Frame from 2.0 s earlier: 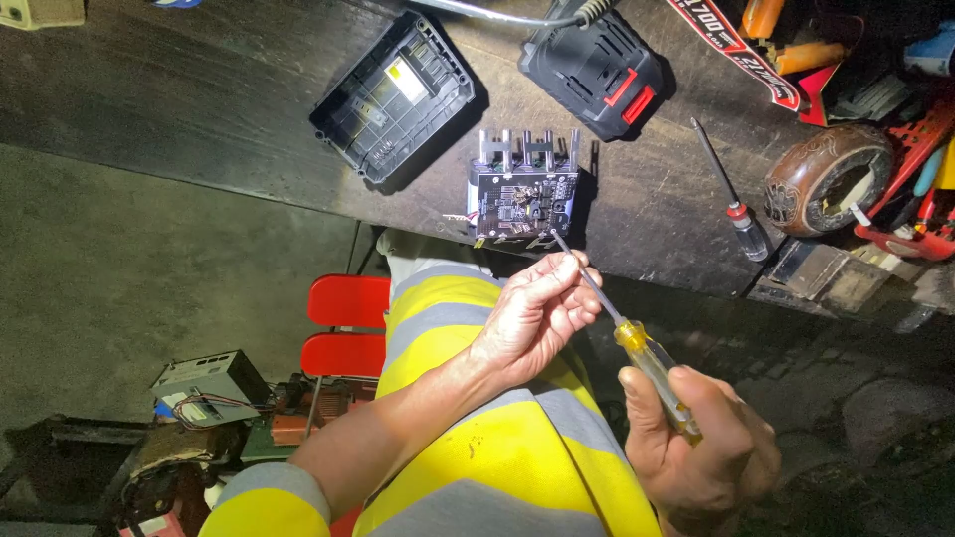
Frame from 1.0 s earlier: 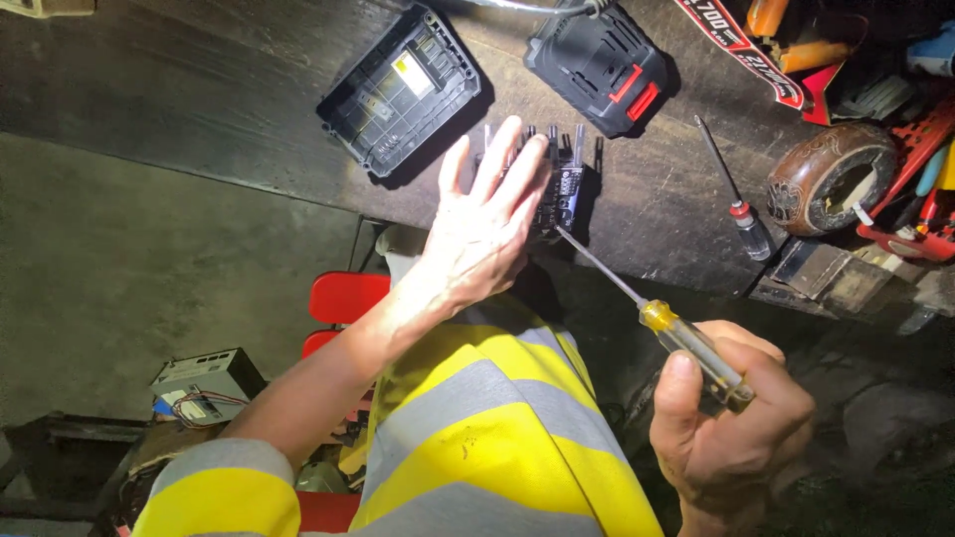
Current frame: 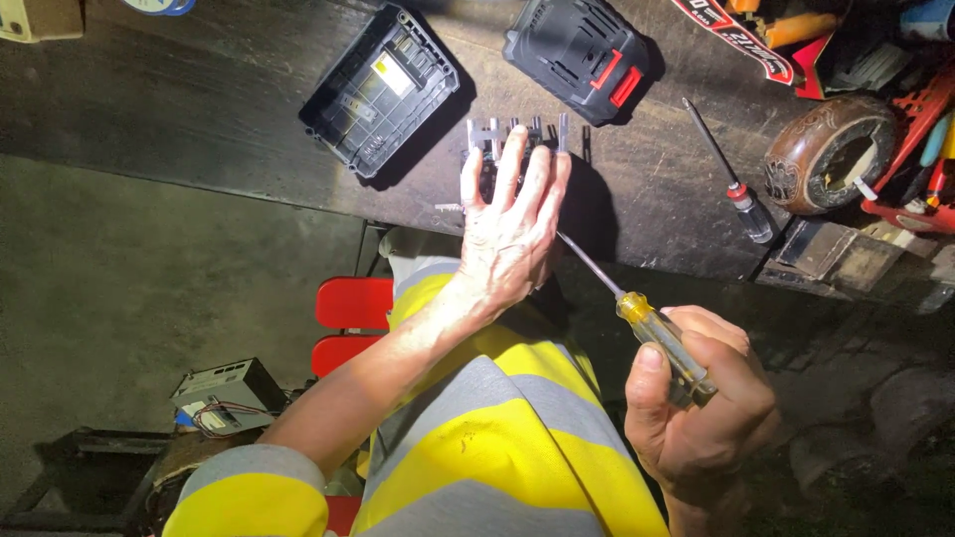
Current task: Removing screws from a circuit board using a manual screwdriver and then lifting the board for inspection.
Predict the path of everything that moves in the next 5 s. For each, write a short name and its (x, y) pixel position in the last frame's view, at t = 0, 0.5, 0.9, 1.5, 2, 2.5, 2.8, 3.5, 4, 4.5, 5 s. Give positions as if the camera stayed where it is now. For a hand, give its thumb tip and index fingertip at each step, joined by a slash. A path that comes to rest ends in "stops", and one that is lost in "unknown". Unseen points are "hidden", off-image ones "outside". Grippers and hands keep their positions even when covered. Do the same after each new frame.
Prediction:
yellow-handled screwdriver: (636, 309) (644, 311) (636, 314) (622, 315) (617, 302) (607, 312) (617, 309) (609, 308) (617, 311) (606, 314) (606, 301)
left hand: (544, 215)/(562, 157) (571, 204)/(582, 171) (564, 197)/(575, 187) (535, 241)/(546, 194) (451, 252)/(413, 210) (468, 257)/(441, 218) (467, 257)/(441, 219) (558, 278)/(590, 277) (578, 257)/(595, 258) (576, 251)/(585, 271) (572, 255)/(586, 244)
right hand: (649, 354)/(699, 341) (659, 353)/(710, 347) (631, 350)/(691, 343) (624, 348)/(650, 350) (631, 327)/(665, 322) (606, 357)/(646, 351) (639, 378)/(688, 336) (641, 341)/(664, 330) (631, 367)/(670, 338) (623, 356)/(656, 347) (628, 350)/(674, 327)

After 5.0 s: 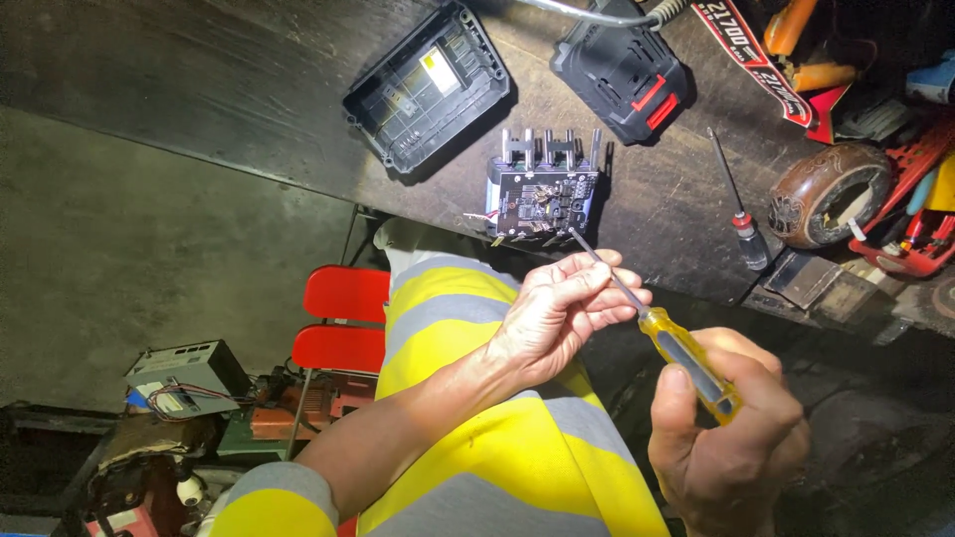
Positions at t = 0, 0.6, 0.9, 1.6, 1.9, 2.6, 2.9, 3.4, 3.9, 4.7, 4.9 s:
yellow-handled screwdriver: (657, 322) (652, 334) (635, 337) (628, 334) (666, 320) (628, 332) (686, 308) (700, 292) (661, 319) (601, 363) (638, 358)
left hand: (606, 271)/(618, 261) (607, 273)/(612, 274) (603, 269)/(605, 275) (599, 268)/(601, 268) (615, 289)/(638, 270) (603, 280)/(618, 285) (485, 245)/(469, 216) (500, 251)/(476, 169) (497, 239)/(510, 160) (491, 244)/(506, 177) (492, 248)/(507, 183)
right hand: (678, 372)/(724, 354) (668, 389)/(695, 376) (633, 378)/(688, 376) (620, 379)/(681, 373) (690, 356)/(746, 352) (629, 384)/(652, 371) (720, 343)/(795, 334) (712, 374)/(775, 300) (624, 373)/(686, 288) (621, 354)/(657, 361) (667, 345)/(724, 364)

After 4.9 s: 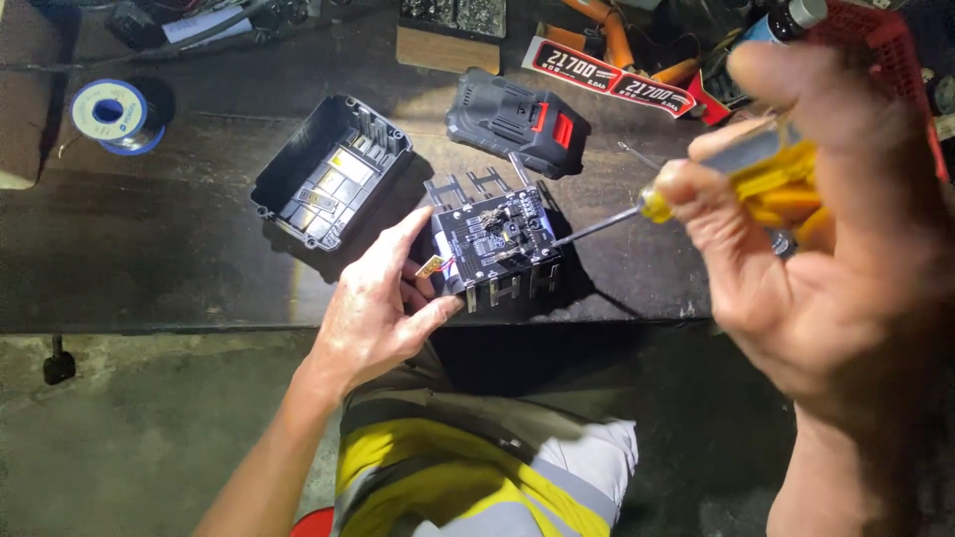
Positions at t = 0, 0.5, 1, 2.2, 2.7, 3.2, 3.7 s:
yellow-handled screwdriver: (660, 204) (799, 201) (693, 262) (588, 238) stops
left hand: (453, 300)/(431, 207) (482, 279)/(483, 241) (506, 288)/(505, 199) (527, 277)/(562, 237) (516, 279)/(562, 254) (520, 274)/(557, 254) (520, 271)/(552, 254)
right hand: (677, 158)/(746, 65) (921, 146)/(829, 163) (652, 257)/(651, 221) (550, 280)/(540, 194) (554, 276)/(545, 195) (560, 280)/(542, 195) (552, 280)/(545, 196)

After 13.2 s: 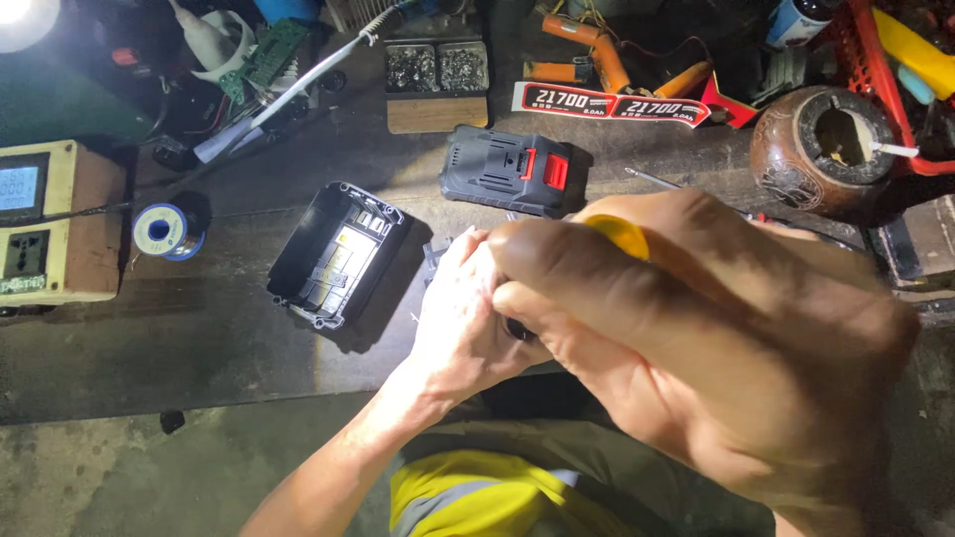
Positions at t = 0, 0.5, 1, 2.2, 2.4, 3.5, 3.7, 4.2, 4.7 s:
yellow-handled screwdriver: hidden hidden (614, 265) (624, 182) (623, 180) (606, 192) (563, 208) (570, 122) (607, 170)
left hand: (555, 330)/(526, 263) (543, 337)/(508, 284) (541, 339)/(505, 291) (545, 340)/(506, 295) (544, 336)/(506, 293) (543, 335)/(503, 296) (543, 331)/(503, 299) (544, 336)/(512, 285) (543, 343)/(511, 296)

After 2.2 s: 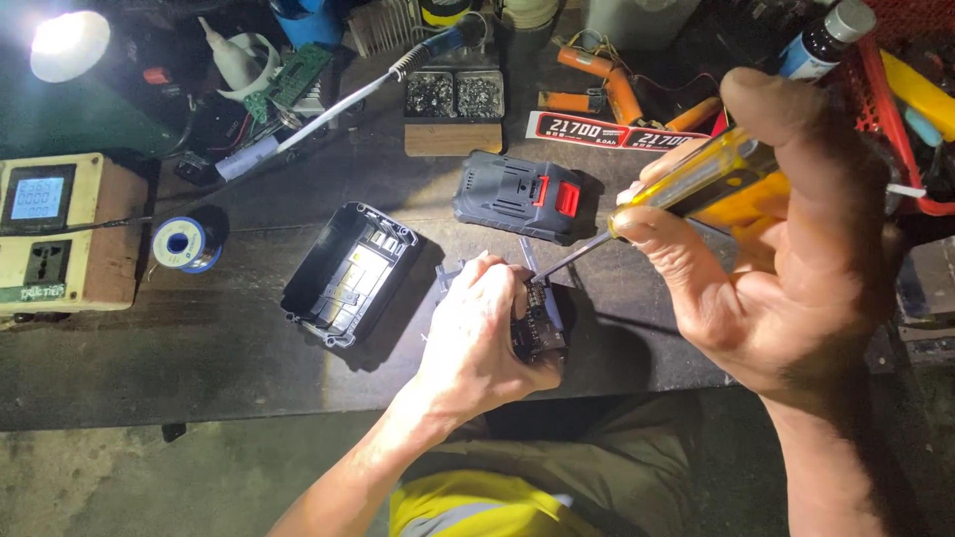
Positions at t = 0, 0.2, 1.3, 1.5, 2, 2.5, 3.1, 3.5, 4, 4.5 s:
yellow-handled screwdriver: (630, 218) (629, 215) (612, 227) (572, 246) (580, 165) (614, 209) (633, 215) (580, 211) (556, 240) (585, 220)
battery pack with circuit board: (516, 318) (517, 317) (515, 318) (518, 317) (515, 319) (521, 320) (511, 328) (511, 328) (489, 333) (492, 333)
left hand: (548, 362)/(511, 317) (546, 358)/(511, 314) (545, 357)/(508, 318) (546, 353)/(507, 321) (546, 358)/(516, 307) (545, 365)/(515, 318) (479, 368)/(435, 316) (445, 400)/(407, 307) (450, 387)/(433, 297) (450, 389)/(434, 297)
right hand: (626, 219)/(736, 96) (628, 213)/(743, 94) (594, 249)/(701, 123) (569, 295)/(569, 149) (542, 144)/(556, 70) (596, 173)/(641, 79) (628, 181)/(665, 107) (533, 203)/(556, 129) (536, 224)/(566, 125) (605, 167)/(623, 76)

